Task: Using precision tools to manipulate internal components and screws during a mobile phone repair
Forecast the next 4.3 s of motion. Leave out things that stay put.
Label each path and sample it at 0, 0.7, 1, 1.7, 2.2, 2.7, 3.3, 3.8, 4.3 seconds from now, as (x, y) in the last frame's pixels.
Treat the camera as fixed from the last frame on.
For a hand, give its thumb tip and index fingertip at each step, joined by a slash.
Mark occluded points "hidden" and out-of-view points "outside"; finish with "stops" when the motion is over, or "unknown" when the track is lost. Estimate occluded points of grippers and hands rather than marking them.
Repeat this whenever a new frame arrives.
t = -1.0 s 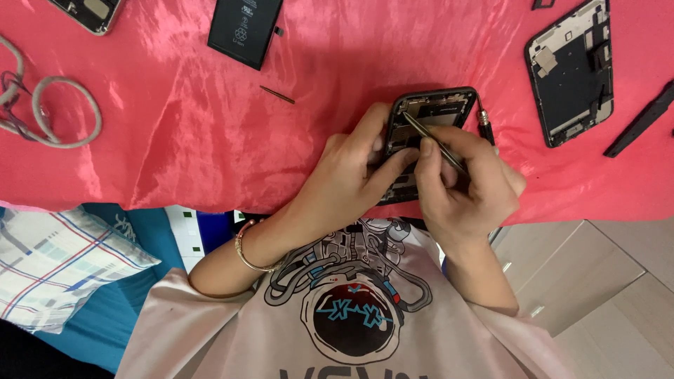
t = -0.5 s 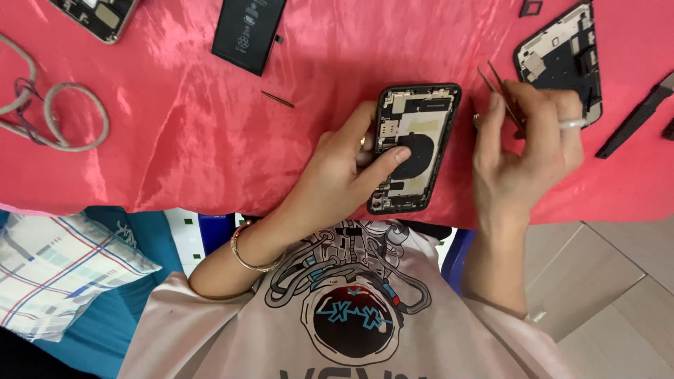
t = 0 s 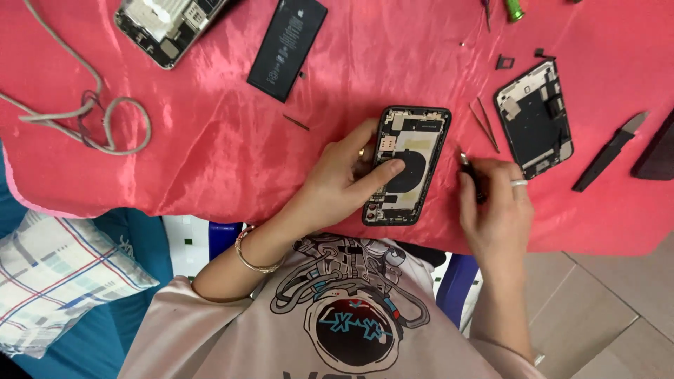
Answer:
open phone chassis with round charging coil: (406, 165) (403, 164) (402, 162) (400, 163) (396, 166) (389, 167) (389, 167) (386, 171) (381, 174)
black precision screwdriver with silver tip: (472, 176) (456, 150) (446, 147) (439, 148) (417, 145) (409, 145) (408, 143) (418, 150) (414, 155)
left hand: (402, 158)/(401, 133) (399, 157)/(402, 123) (397, 157)/(403, 126) (396, 160)/(402, 124) (395, 164)/(398, 124) (389, 164)/(395, 126) (388, 165)/(394, 127) stops
right hand: (464, 173)/(475, 167) (442, 146)/(446, 135) (436, 144)/(437, 132) (430, 148)/(431, 132) (427, 150)/(422, 130) (416, 148)/(436, 150) (425, 145)/(428, 146) (411, 152)/(448, 164) (418, 153)/(424, 149)

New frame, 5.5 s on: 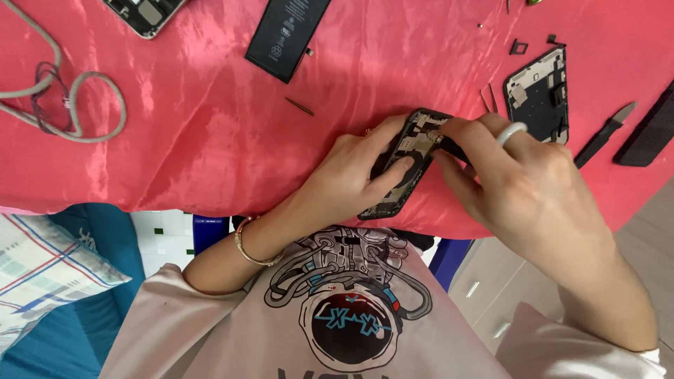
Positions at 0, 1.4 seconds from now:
black precision screwdriver with silver tip: (453, 148) (437, 148)

